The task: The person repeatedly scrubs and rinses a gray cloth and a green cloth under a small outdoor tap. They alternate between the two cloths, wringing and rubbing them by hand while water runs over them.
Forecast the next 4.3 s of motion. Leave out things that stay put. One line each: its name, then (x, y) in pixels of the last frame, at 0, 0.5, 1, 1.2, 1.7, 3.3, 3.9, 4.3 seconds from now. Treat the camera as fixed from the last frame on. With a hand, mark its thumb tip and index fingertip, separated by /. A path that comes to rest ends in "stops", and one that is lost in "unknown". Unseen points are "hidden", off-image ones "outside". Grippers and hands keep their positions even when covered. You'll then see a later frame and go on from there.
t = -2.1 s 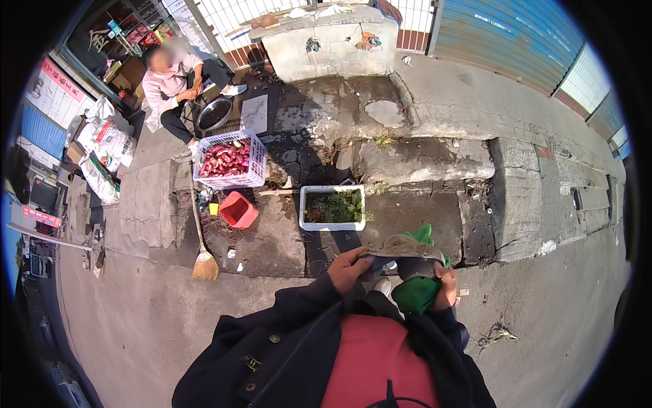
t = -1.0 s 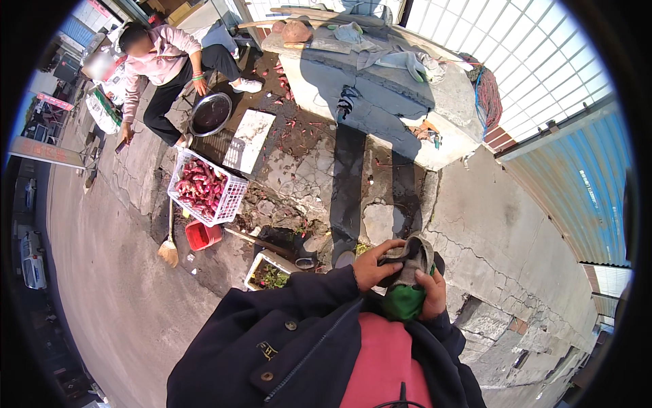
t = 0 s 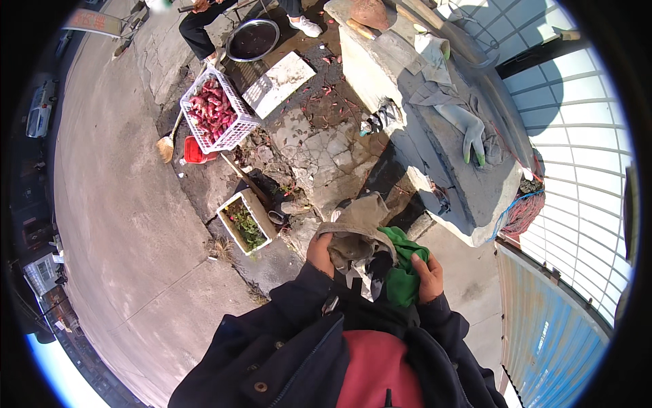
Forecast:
gray cloth: (357, 231) (315, 222) (309, 224) (309, 225) (331, 221) (366, 197) (326, 209) (305, 237)
green cloth: (403, 269) (367, 226) (416, 180) (454, 138) (437, 97) stops
left hand: (327, 233)/(335, 225) (286, 218)/(292, 214) (287, 222)/(288, 215) (290, 224)/(290, 216) (303, 225)/(303, 220) (338, 221)/(355, 216) (287, 219)/(316, 203) (279, 241)/(300, 231)
right hand: (414, 257)/(409, 249) (373, 226)/(371, 215) (428, 171)/(423, 157) (465, 122)/(460, 109) (454, 116)/(461, 101) (373, 226)/(362, 216) (364, 221)/(367, 217) (330, 242)/(328, 244)

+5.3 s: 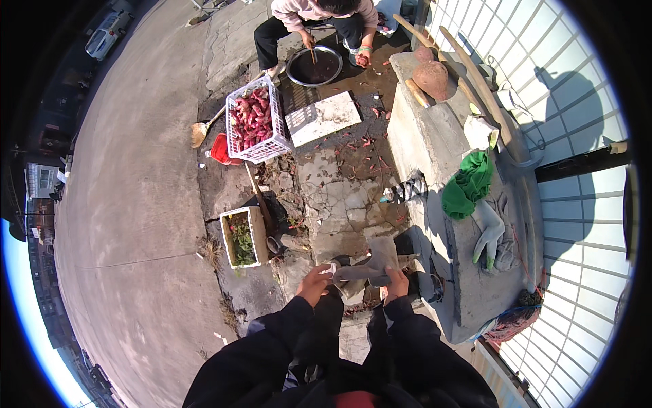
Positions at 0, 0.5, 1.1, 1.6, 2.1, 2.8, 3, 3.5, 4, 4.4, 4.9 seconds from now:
gray cloth: (364, 270) (371, 239) (373, 196) (379, 199) (378, 190) (387, 202) (380, 198) (387, 195) (375, 198) (379, 197) (381, 193)
left hand: (326, 283)/(330, 267) (375, 218)/(377, 205) (399, 195)/(398, 183) (401, 190)/(394, 184) (358, 196)/(373, 194) (375, 197)/(383, 199) (369, 193)/(378, 200) (370, 187)/(381, 187) (369, 194)/(380, 192) (374, 194)/(377, 193) (377, 194)/(378, 189)
right hand: (387, 266)/(386, 261) (394, 230)/(390, 230) (398, 184)/(388, 181) (397, 186)/(391, 182) (371, 199)/(376, 192) (385, 197)/(384, 196) (381, 195)/(380, 194) (401, 186)/(400, 184) (368, 209)/(371, 204) (377, 201)/(379, 204) (383, 197)/(382, 198)

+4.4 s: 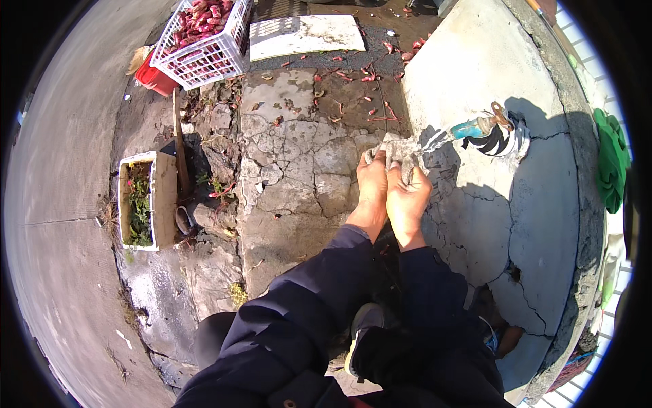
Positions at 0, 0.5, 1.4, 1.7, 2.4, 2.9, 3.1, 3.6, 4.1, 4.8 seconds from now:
gray cloth: (397, 152) (400, 146) (418, 158) (379, 139) (393, 141) (413, 171) (416, 174) (412, 162) (390, 147) (398, 144)
left hand: (384, 147)/(390, 147) (389, 149)/(392, 142) (404, 149)/(406, 144) (370, 136)/(353, 116) (384, 145)/(382, 118) (383, 170)/(367, 149) (384, 158)/(389, 174) (394, 151)/(403, 157) (384, 134)/(397, 144) (395, 141)/(407, 149)
right hand: (396, 157)/(398, 164) (407, 154)/(406, 154) (437, 152)/(436, 152) (413, 170)/(407, 154) (421, 169)/(406, 159) (459, 149)/(443, 146) (438, 150)/(436, 151) (412, 151)/(408, 164) (397, 147)/(397, 159) (412, 136)/(410, 151)

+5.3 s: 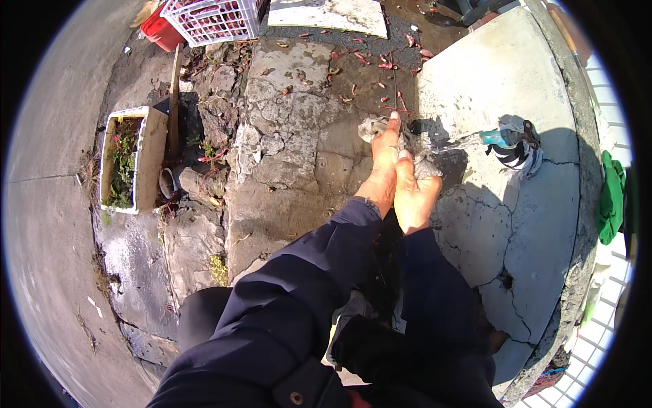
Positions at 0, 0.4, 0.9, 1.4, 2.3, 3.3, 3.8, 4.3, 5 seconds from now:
gray cloth: (405, 148) (420, 155) (424, 161) (420, 147) (427, 147) (422, 150) (428, 165) (424, 154) (449, 117)
left hand: (401, 120)/(416, 132) (407, 115)/(422, 123) (408, 130)/(398, 129) (399, 137)/(415, 152) (408, 135)/(415, 149) (404, 116)/(413, 114) (414, 119)/(397, 104) (394, 134)/(386, 130) (456, 134)/(420, 106)
right hand: (420, 137)/(416, 139) (448, 149)/(446, 139) (455, 143)/(449, 141) (422, 142)/(431, 135) (429, 136)/(428, 147) (438, 161)/(431, 150) (451, 158)/(445, 145) (459, 143)/(444, 130) (463, 142)/(441, 130)

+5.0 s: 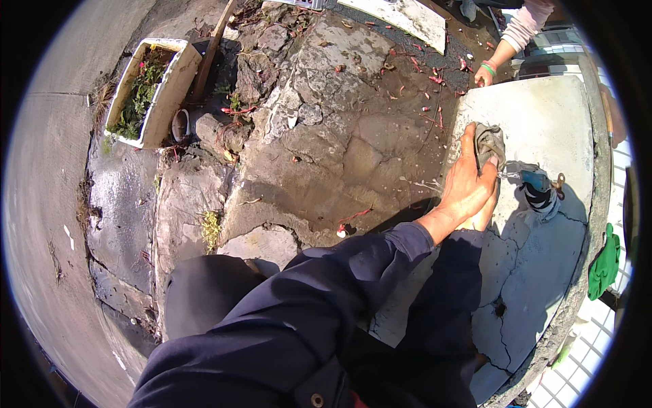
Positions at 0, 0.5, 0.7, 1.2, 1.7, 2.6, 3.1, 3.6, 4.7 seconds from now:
gray cloth: (489, 146) (489, 161) (488, 161) (487, 162) (481, 165) (471, 172) (453, 160) (407, 148) (428, 145)
left hand: (494, 163)/(467, 127) (492, 161)/(486, 166) (491, 156)/(483, 167) (491, 173)/(479, 150) (490, 147)/(481, 156) (448, 139)/(436, 121) (414, 113)/(402, 103) (423, 154)/(423, 166) (435, 145)/(442, 155)
right hand: (493, 172)/(475, 155) (500, 173)/(488, 163) (499, 171)/(489, 164) (494, 176)/(471, 165) (494, 173)/(485, 162) (504, 178)/(494, 177) (499, 175)/(495, 168) (397, 169)/(404, 176) (451, 159)/(449, 169)

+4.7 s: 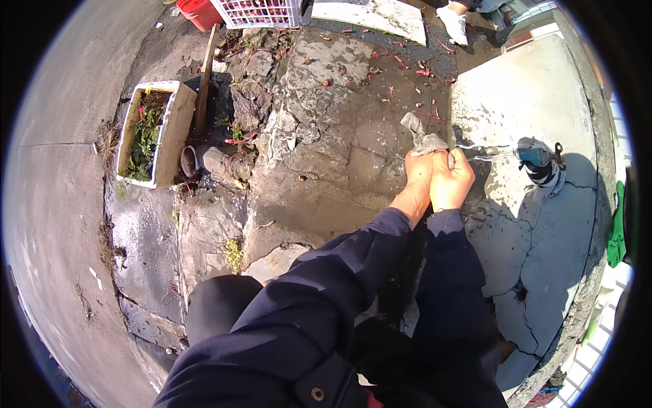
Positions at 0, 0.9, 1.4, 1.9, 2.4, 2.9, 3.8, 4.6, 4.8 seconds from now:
gray cloth: (426, 141) (439, 152) (458, 164) (452, 147) (432, 172) (427, 163) (458, 157) (441, 155) (431, 161)
left hand: (432, 140)/(442, 149) (439, 135)/(445, 148) (449, 142)/(455, 152) (429, 129)/(420, 123) (432, 133)/(450, 149) (435, 132)/(443, 153) (447, 143)/(451, 158) (426, 134)/(414, 133) (428, 135)/(426, 139)
right hand: (451, 151)/(451, 161) (450, 153)/(450, 165) (468, 147)/(466, 147) (483, 146)/(483, 139) (422, 183)/(428, 177) (445, 158)/(447, 159) (461, 157)/(463, 156) (444, 174)/(453, 164) (426, 164)/(437, 163)

